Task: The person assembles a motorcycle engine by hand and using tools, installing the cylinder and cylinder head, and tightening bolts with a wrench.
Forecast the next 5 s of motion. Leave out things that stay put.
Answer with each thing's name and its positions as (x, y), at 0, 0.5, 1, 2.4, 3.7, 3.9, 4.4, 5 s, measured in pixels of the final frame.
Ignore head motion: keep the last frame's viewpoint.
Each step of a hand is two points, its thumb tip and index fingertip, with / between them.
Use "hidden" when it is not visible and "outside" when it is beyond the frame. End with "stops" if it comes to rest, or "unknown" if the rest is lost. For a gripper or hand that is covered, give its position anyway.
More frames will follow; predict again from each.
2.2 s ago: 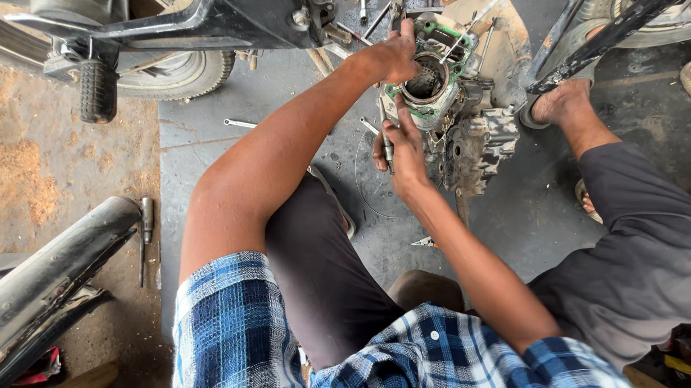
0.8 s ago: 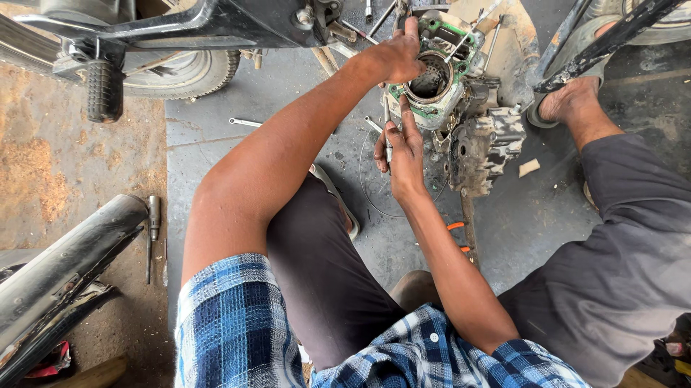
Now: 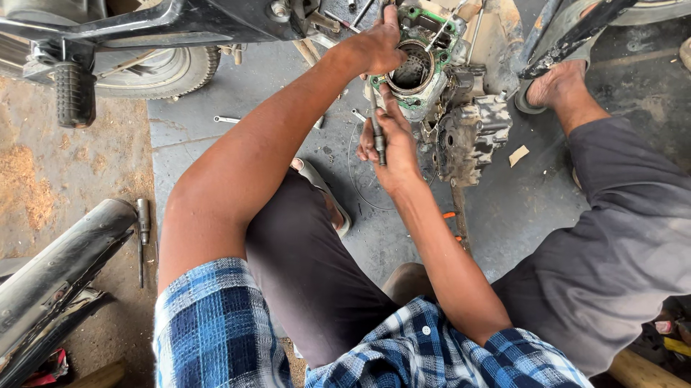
steel socket driver tool: (378, 129) (381, 126) (384, 125) (385, 116) (390, 133) (392, 129) (392, 131) (399, 132)
left hand: (408, 56)/(386, 2) (405, 56)/(388, 4) (407, 54)/(387, 1) (409, 55)/(392, 11) (407, 59)/(395, 30) (409, 59)/(391, 14) (411, 60)/(388, 11) (360, 67)/(376, 26)
right hand: (379, 112)/(380, 86) (385, 108)/(383, 82) (388, 111)/(383, 86) (367, 119)/(387, 88) (379, 122)/(386, 88) (384, 119)/(387, 85) (382, 120)/(387, 84) (389, 121)/(387, 92)

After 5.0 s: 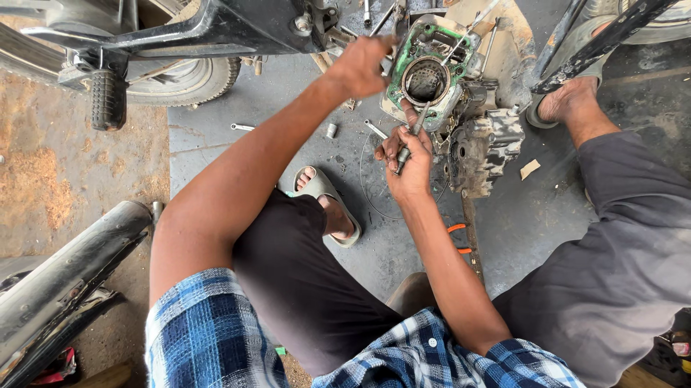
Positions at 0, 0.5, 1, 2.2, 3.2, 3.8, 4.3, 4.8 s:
left hand: (374, 76)/(392, 37) (402, 105)/(394, 41) (393, 96)/(399, 45) (394, 91)/(399, 64) (393, 94)/(399, 64) (382, 53)/(385, 50) (387, 54)/(401, 50) (401, 59)/(395, 54)

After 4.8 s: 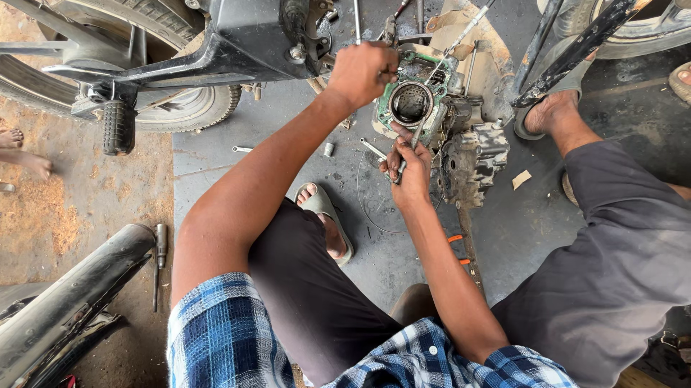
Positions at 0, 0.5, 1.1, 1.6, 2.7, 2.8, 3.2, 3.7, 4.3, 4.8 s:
finned engine cylinder block with green gasket: (417, 97) (416, 95) (415, 104) (410, 101) (421, 106) stops
steel socket driver tool: (408, 155) (410, 150) (516, 26) (493, 57) (452, 45) (452, 41) (438, 48) (436, 58) (445, 54) (466, 26)
left hand: (393, 77)/(388, 73) (405, 97)/(387, 51) (411, 102)/(388, 56) (408, 96)/(380, 53) (427, 104)/(401, 40) (419, 113)/(399, 48) (412, 108)/(400, 50) (415, 115)/(408, 50) (404, 115)/(405, 54) (401, 111)/(404, 49)
right hand: (399, 139)/(391, 127) (401, 135)/(391, 127) (504, 29)/(481, 36) (470, 82)/(485, 75) (443, 54)/(440, 41) (446, 56)/(439, 39) (434, 56)/(430, 42) (435, 64)/(427, 54) (436, 55)/(437, 48) (443, 44)/(446, 36)

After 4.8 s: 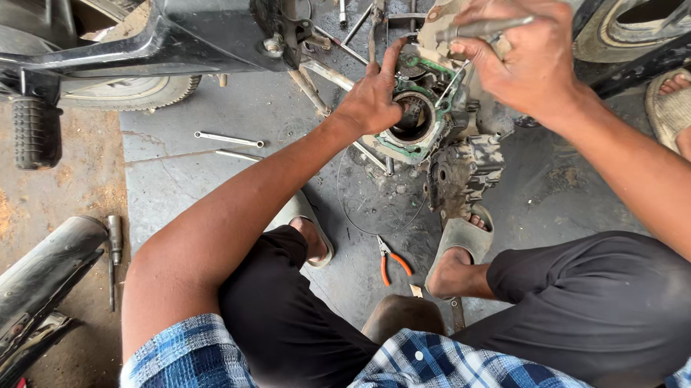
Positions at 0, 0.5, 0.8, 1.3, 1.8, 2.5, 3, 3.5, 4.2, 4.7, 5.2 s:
finned engine cylinder block with green gasket: (417, 109) (417, 110) (416, 111) (418, 114) (416, 114) (414, 115) (416, 116) (414, 112) (406, 100) (386, 101) (415, 96)
steel socket driver tool: (483, 28) (447, 53) (452, 63) (477, 62) (461, 68) (461, 66) (471, 65) (459, 66) (535, 54) (436, 173) (335, 232)
left hand: (394, 110)/(401, 36) (394, 111)/(403, 37) (396, 112)/(403, 40) (402, 114)/(403, 40) (403, 116)/(401, 43) (400, 116)/(401, 43) (402, 114)/(403, 42) (397, 111)/(403, 40) (382, 103)/(385, 31) (362, 104)/(353, 42) (379, 98)/(383, 17)
right hand: (453, 47)/(457, 38) (443, 72)/(449, 64) (440, 74)/(442, 61) (451, 78)/(465, 58) (455, 72)/(459, 57) (445, 86)/(462, 64) (458, 83)/(468, 70) (449, 86)/(459, 67) (519, 63)/(519, 58) (439, 186)/(445, 184) (428, 157)/(444, 108)

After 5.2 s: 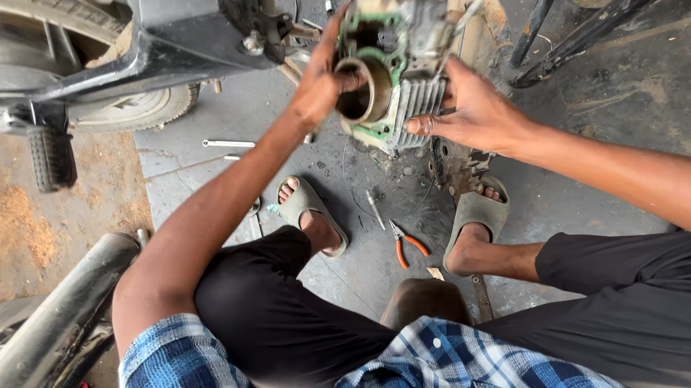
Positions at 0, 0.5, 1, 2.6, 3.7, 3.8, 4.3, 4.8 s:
finned engine cylinder block with green gasket: (389, 75) (310, 78) (397, 44) hidden (403, 74) (404, 65) stops
long silver ring wrench: (366, 142) (366, 142) (366, 142) (366, 142) (360, 175) (360, 181) (500, 38) (607, 26)
left hand: (356, 83)/(347, 2) (276, 86)/outside (365, 56)/(327, 20) unknown
right hand: (407, 134)/(419, 82) (470, 73)/outside (413, 90)/outside (426, 157)/(426, 141) (363, 173)/(361, 179) (372, 172)/(367, 183) (497, 46)/(488, 45) (491, 10)/outside

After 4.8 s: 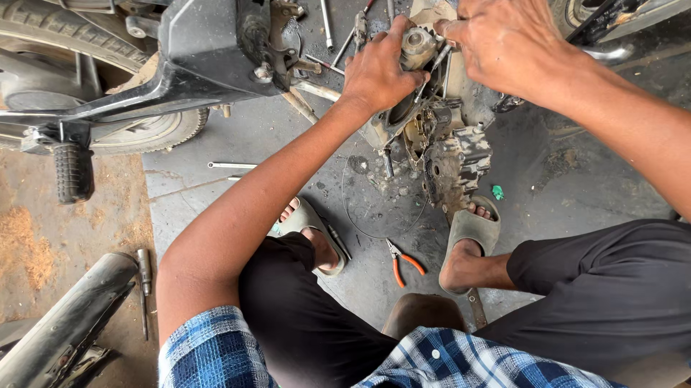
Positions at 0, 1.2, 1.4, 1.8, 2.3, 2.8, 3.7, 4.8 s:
long silver ring wrench: (561, 50) (567, 79) (568, 85) (548, 78) (543, 43) (541, 78) (561, 71) (446, 14)
left hand: (422, 81)/(405, 22) (425, 81)/(405, 15) (427, 87)/(405, 9) (413, 98)/(391, 21) (400, 97)/(387, 23) (384, 107)/(374, 22) (391, 96)/(383, 39) (396, 108)/(383, 43)
right hand: (470, 41)/(446, 24) (458, 56)/(441, 34) (462, 54)/(438, 33) (455, 68)/(437, 36) (445, 48)/(426, 22) (452, 59)/(437, 42) (465, 60)/(446, 28) (470, 62)/(434, 32)

